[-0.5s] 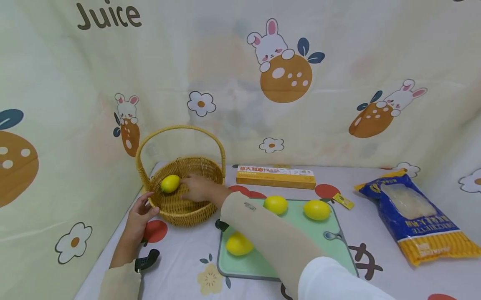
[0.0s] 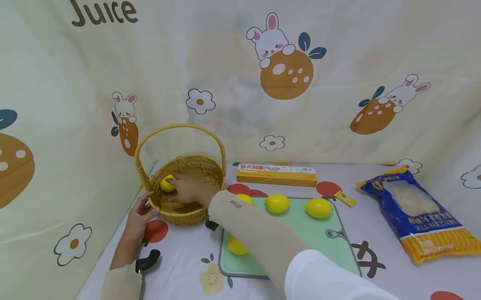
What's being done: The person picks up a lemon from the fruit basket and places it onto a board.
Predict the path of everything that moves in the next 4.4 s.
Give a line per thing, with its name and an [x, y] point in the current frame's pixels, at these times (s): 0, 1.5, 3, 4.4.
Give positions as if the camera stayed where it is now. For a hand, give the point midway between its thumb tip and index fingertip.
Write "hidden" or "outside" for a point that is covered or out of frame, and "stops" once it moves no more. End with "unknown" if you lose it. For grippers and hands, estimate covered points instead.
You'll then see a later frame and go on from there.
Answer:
yellow lemon: [169, 183] [181, 193] [195, 189] [224, 195]
right hand: [179, 189] [188, 188] [204, 189] [229, 195]

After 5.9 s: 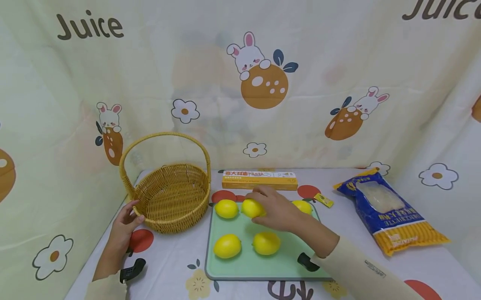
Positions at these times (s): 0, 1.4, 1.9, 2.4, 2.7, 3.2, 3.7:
yellow lemon: [253, 208] [289, 224] [297, 230] [304, 238] [306, 241] [308, 244] [309, 244]
right hand: [256, 209] [290, 223] [297, 228] [303, 235] [305, 238] [307, 242] [306, 242]

